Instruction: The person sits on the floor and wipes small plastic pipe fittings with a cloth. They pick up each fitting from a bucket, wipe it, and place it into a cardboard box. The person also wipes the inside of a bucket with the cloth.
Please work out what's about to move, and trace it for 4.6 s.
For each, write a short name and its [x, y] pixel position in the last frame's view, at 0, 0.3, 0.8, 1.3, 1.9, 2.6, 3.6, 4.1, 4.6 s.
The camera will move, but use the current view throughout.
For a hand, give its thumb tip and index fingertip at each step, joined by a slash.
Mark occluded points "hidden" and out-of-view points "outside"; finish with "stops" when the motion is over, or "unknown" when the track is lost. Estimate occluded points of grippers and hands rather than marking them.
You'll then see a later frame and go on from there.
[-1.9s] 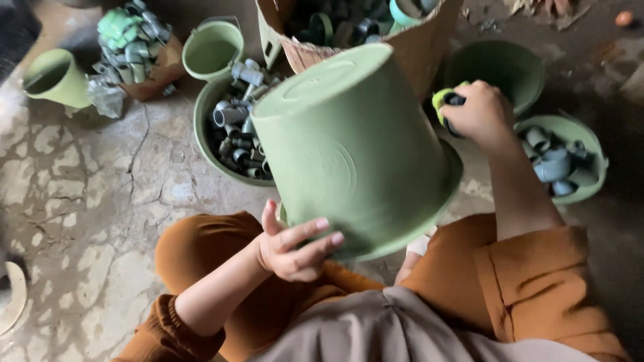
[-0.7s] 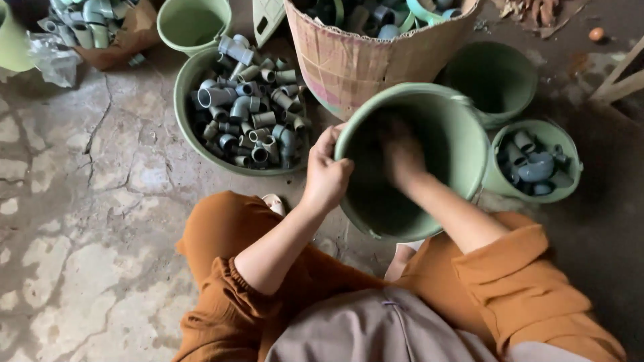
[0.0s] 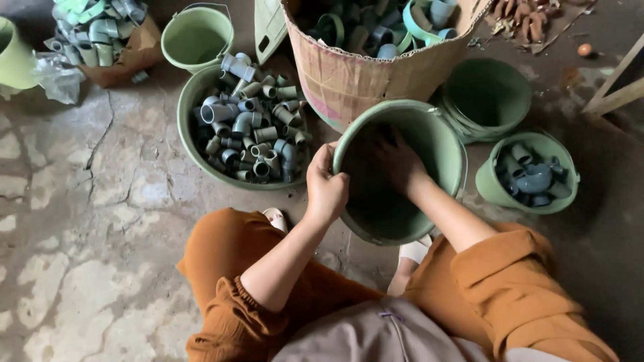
empty green plastic bucket: [399, 171] [401, 168] [375, 162] [377, 165] [377, 186] [371, 189] [394, 176] [368, 173] [350, 176]
lime green and gray cloth: hidden hidden [383, 167] [359, 178] hidden hidden [372, 134] [326, 186] [389, 124]
left hand: [344, 176]/[353, 146] [343, 176]/[354, 147] [329, 173]/[338, 145] [318, 177]/[322, 158] [326, 181]/[335, 163] [322, 181]/[333, 156] [336, 152]/[340, 162] [298, 152]/[306, 153] [305, 142]/[300, 154]
right hand: [380, 165]/[370, 158] [385, 164]/[390, 158] [377, 158]/[374, 147] [356, 181]/[347, 171] [361, 175]/[358, 175] [372, 176]/[368, 173] [367, 140]/[384, 128] [331, 200]/[327, 188] [410, 142]/[389, 140]

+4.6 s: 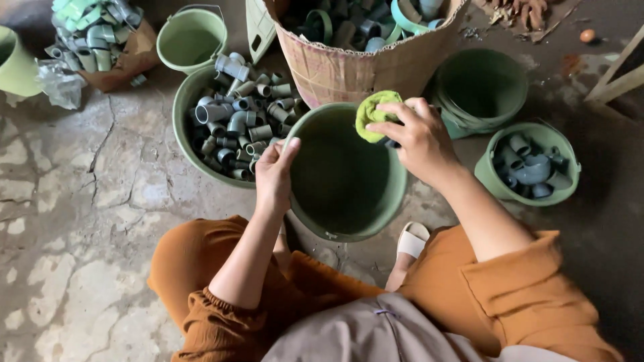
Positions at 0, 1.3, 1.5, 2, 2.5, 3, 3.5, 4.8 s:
empty green plastic bucket: [344, 171] [364, 161] [442, 126] [550, 44] [504, 62] [484, 81] stops
lime green and gray cloth: [378, 117] [442, 182] [514, 162] [531, 106] [484, 109] [539, 193] [505, 202] [425, 188]
small green bucket of pipe fittings: [529, 165] [529, 165] [529, 165] [529, 165] [529, 165] [529, 165] [534, 161] [421, 172]
left hand: [294, 138]/[289, 151] [319, 160]/[311, 169] [339, 171]/[332, 176] [344, 182]/[347, 184] [341, 180]/[341, 183] [342, 186]/[344, 188] [349, 184]/[353, 186] [353, 176]/[351, 179]
right hand: [400, 134]/[379, 133] [424, 153]/[434, 159] [493, 127]/[500, 134] [567, 73]/[567, 85] [520, 79]/[514, 101] [537, 167]/[548, 178] [493, 180]/[497, 179] [416, 167]/[430, 164]

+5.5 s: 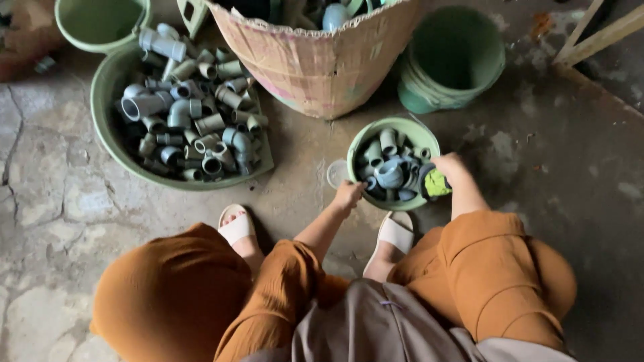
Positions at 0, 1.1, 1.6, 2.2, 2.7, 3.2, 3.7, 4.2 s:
lime green and gray cloth: [433, 182] [380, 157] [364, 134] [338, 113] [343, 131] [347, 142] [334, 135] [301, 159]
small green bucket of pipe fittings: [393, 163] [320, 192] stops
large blue-gray pipe elbow: [390, 173] [322, 190] [321, 160] [306, 125] [304, 150] [323, 181] [289, 180] [275, 130]
left hand: [366, 185]/[356, 186] [319, 194]/[304, 189] [306, 153]/[307, 162] [306, 108]/[310, 118] [259, 132]/[272, 132] [287, 138]/[305, 124] [248, 139]/[296, 131] [254, 122]/[285, 125]
right hand: [430, 165]/[439, 166] [371, 129]/[374, 131] [383, 97]/[369, 89] [326, 125]/[324, 92] [354, 88]/[325, 89] [361, 97]/[334, 96] [327, 116]/[322, 115] [292, 177]/[298, 147]

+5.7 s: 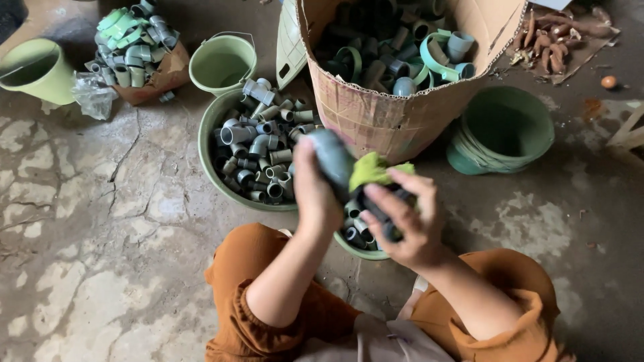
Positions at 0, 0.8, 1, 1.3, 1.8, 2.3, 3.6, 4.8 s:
lime green and gray cloth: [380, 189] [370, 198] [405, 181] [392, 180] [406, 188] [392, 182] [408, 181] [408, 194]
large blue-gray pipe elbow: [331, 159] [329, 160] [331, 170] [351, 172] [367, 174] [355, 166] [375, 195] [361, 156]
left hand: [304, 140]/[330, 141] [303, 136]/[334, 143] [295, 138]/[335, 132] [323, 151]/[333, 149] [364, 165]/[363, 147] [349, 157]/[346, 158] [407, 231]/[391, 182] [382, 172]/[350, 150]
right hand: [371, 212]/[372, 188] [366, 230]/[354, 219] [396, 177]/[397, 158] [369, 198]/[383, 166] [398, 177]/[393, 162] [377, 190]/[386, 170] [397, 200]/[393, 179] [390, 171]/[394, 159]

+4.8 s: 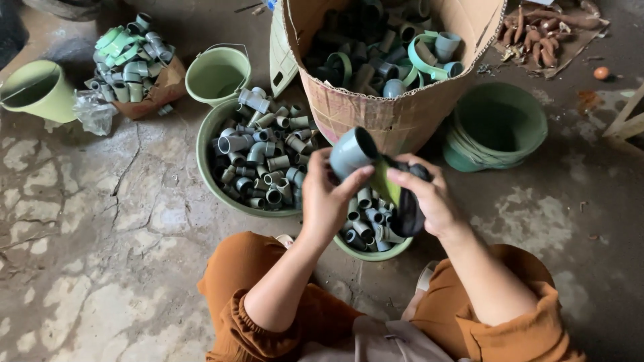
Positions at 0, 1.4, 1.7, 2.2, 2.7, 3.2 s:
lime green and gray cloth: [401, 193] [434, 163] [503, 137] [507, 130] [507, 135] [492, 135]
large blue-gray pipe elbow: [352, 158] [307, 154] [368, 98] [430, 30] hidden hidden
left hand: [373, 172]/[342, 152] [308, 137]/[328, 150] [373, 89]/[379, 102] [423, 14]/[422, 21] [380, 206]/[379, 207] [351, 211]/[344, 203]
right hand: [382, 171]/[385, 159] [429, 164]/[424, 151] [504, 112]/[512, 103] [517, 111]/[517, 99] [517, 112]/[523, 103] [499, 114]/[500, 103]

